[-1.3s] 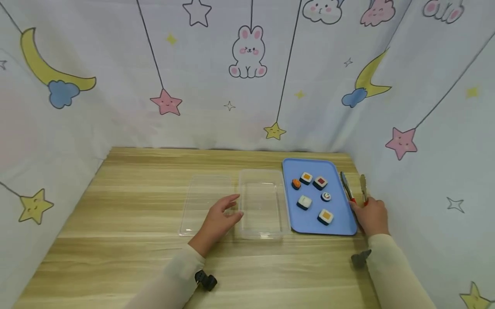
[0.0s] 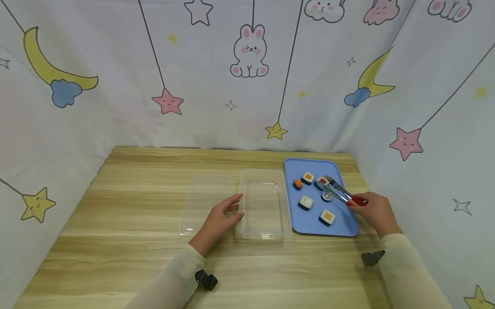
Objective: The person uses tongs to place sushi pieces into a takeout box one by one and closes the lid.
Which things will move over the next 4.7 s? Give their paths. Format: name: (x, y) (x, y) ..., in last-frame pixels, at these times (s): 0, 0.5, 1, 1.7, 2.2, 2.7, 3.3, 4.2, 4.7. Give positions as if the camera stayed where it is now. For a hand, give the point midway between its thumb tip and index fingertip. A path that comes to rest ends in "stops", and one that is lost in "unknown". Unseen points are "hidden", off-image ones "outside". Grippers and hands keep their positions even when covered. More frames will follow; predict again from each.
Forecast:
metal tongs with red handles: (347, 198) (324, 182) (280, 187) (298, 175) (332, 187) (332, 188) (333, 185) (290, 191) (286, 191)
square sushi with red center: (323, 183) (294, 167) (251, 184) (249, 188) stops
square sushi with orange center: (308, 179) (308, 179) (308, 179) (308, 179) (308, 179) (306, 178) (306, 171) (262, 190) (261, 196)
right hand: (344, 203) (322, 188) (279, 190) (297, 179) (329, 189) (328, 190) (329, 188) (290, 193) (287, 194)

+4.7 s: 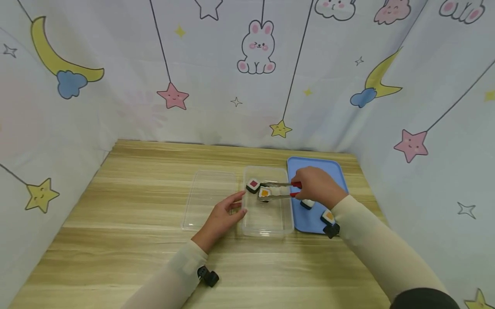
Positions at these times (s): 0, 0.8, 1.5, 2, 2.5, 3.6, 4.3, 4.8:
metal tongs with red handles: (290, 190) (329, 192) (331, 190) (309, 184) (283, 196) (332, 185) (361, 211) (357, 203)
small orange roe sushi: (300, 183) (300, 183) (301, 176) (274, 174) (251, 197) stops
small round white sushi: (329, 197) (329, 197) (329, 197) (329, 197) (329, 197) (329, 197) (329, 196) (324, 186)
right hand: (290, 193) (327, 194) (329, 192) (308, 188) (283, 198) (329, 187) (357, 214) (354, 206)

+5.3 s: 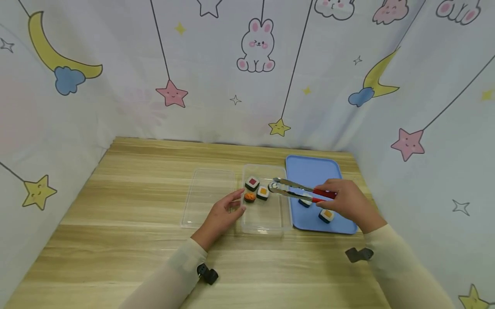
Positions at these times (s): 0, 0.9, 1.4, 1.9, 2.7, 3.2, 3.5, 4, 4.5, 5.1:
metal tongs with red handles: (311, 194) (282, 204) (325, 190) (337, 211) (324, 195) (293, 199) (290, 200) (307, 196) (360, 228) (359, 228)
small round white sushi: (273, 186) (250, 210) stops
square sushi with white top: (306, 202) (306, 202) (306, 202) (306, 199) (290, 182) (262, 201) (261, 204) stops
right hand: (310, 197) (282, 205) (324, 193) (334, 214) (322, 198) (293, 202) (290, 202) (305, 199) (356, 229) (356, 231)

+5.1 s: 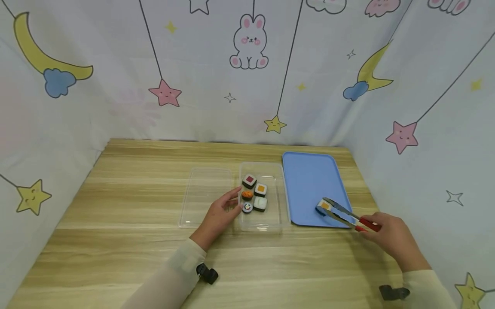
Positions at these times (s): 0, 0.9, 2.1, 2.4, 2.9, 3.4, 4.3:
metal tongs with red handles: (357, 222) (289, 206) (352, 188) (361, 197) stops
square sushi with orange center: (323, 207) (257, 210) (258, 219) stops
left hand: (239, 196) (238, 195) (238, 196) (238, 196) (237, 195) (196, 183) (197, 188)
right hand: (353, 225) (289, 207) (345, 191) (353, 201) (352, 204) (308, 179) (210, 192)

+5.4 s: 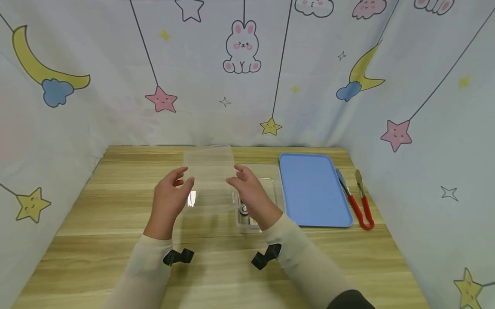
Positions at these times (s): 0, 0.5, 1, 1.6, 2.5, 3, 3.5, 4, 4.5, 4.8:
clear plastic lid: (210, 179) (226, 171) (238, 164) (244, 160) (251, 156) (258, 159) (259, 169) (258, 180) (260, 193) (259, 196)
left hand: (188, 172) (207, 166) (215, 162) (219, 161) (223, 163) (224, 166) (224, 168) (230, 180) (234, 195) (235, 199)
right hand: (227, 171) (246, 167) (258, 164) (266, 161) (275, 158) (282, 161) (284, 168) (279, 182) (277, 195) (274, 197)

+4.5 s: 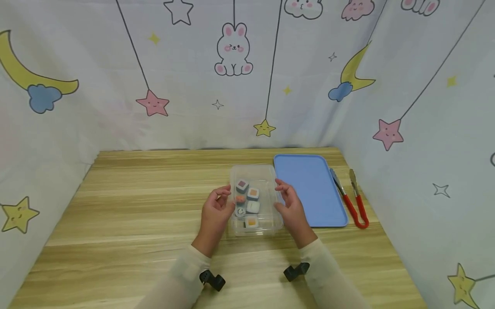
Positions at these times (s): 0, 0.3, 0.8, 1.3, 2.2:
left hand: (229, 198) (230, 202) (232, 202) (233, 203) (247, 188)
right hand: (271, 196) (269, 199) (269, 199) (269, 199) (257, 184)

